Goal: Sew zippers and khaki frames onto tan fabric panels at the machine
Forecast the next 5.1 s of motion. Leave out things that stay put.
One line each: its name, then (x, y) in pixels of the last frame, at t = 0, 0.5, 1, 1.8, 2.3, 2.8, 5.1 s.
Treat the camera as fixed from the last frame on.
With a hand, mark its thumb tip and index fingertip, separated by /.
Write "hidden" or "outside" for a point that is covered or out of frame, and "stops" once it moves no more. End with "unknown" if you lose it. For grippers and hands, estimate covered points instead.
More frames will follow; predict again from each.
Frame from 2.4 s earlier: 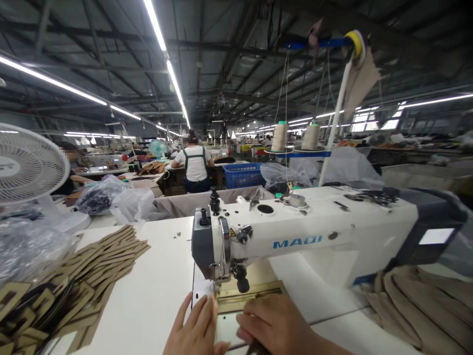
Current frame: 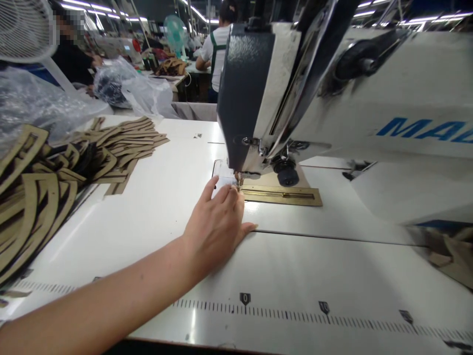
tan fabric panel with khaki zipper frame: (275, 187) (279, 187) (276, 186) (286, 185) (292, 183) (295, 180) (291, 179)
left hand: (258, 224)/(243, 197) (257, 225)/(243, 197) (230, 197)/(235, 198) (237, 193)/(235, 194) (235, 195)/(236, 199) (232, 192)/(239, 197) (234, 199)/(238, 197)

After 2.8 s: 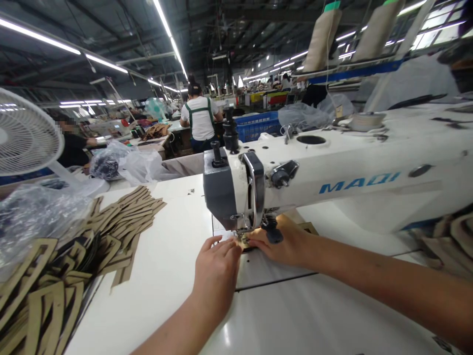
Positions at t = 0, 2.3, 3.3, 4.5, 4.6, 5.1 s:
tan fabric panel with khaki zipper frame: (288, 223) (285, 219) (299, 282) (305, 274) (305, 271) (297, 258)
small dark thread snips: hidden hidden (266, 279) outside (290, 325) (288, 343)
left hand: (239, 249)/(247, 251) (242, 254)/(246, 250) (243, 266)/(247, 261) (245, 315)/(264, 302) (240, 304)/(260, 301) (243, 251)/(242, 255)

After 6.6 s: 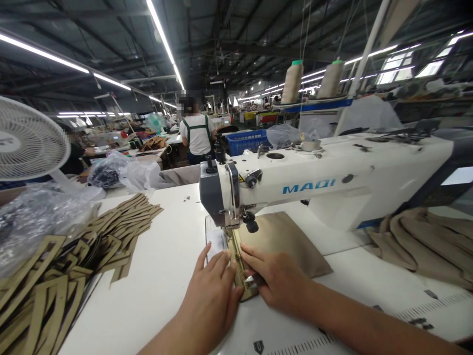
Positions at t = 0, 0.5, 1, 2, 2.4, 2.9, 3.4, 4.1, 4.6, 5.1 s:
tan fabric panel with khaki zipper frame: (275, 247) (275, 235) (270, 234) (266, 227) (265, 225) (263, 226) (265, 224) (271, 262) (283, 276) (281, 279)
small dark thread snips: (256, 281) (243, 242) (240, 240) (248, 254) (246, 251) (246, 252) (245, 250) hidden hidden hidden
left hand: (237, 285)/(243, 268) (232, 265)/(237, 255) (232, 268)/(236, 258) (229, 248)/(233, 254) (227, 247)/(232, 253) (228, 248)/(232, 250) (226, 246)/(231, 248) (230, 258)/(233, 248) (241, 267)/(234, 248) (238, 266)/(236, 253)
right hand: (254, 276)/(237, 255) (239, 241)/(238, 242) (241, 243)/(238, 241) (248, 252)/(233, 244) (246, 248)/(232, 244) (247, 246)/(230, 242) (245, 244)/(233, 241) unknown

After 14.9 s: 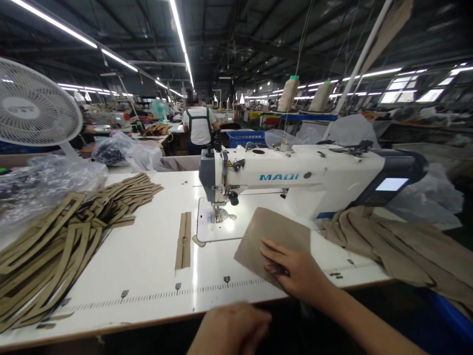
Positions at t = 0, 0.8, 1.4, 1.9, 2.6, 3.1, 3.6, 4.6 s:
plain tan fabric panel: (273, 247) (256, 247) (256, 249) (262, 245) (272, 251) stops
small dark thread snips: hidden (287, 296) (302, 280) (294, 324) (279, 301) (274, 300) (268, 299) hidden
left hand: (253, 310)/(269, 296) (229, 271)/(236, 277) (225, 265)/(224, 269) (231, 260)/(238, 251) (265, 285)/(239, 237) (265, 290)/(239, 238) (265, 288)/(238, 238) (266, 292)/(238, 238)
right hand: (271, 267)/(259, 254) (291, 285)/(274, 279) (292, 276)/(298, 283) (306, 319)/(281, 285) (285, 311)/(277, 284) (280, 310)/(273, 290) (279, 310)/(271, 295) (276, 306)/(280, 302)

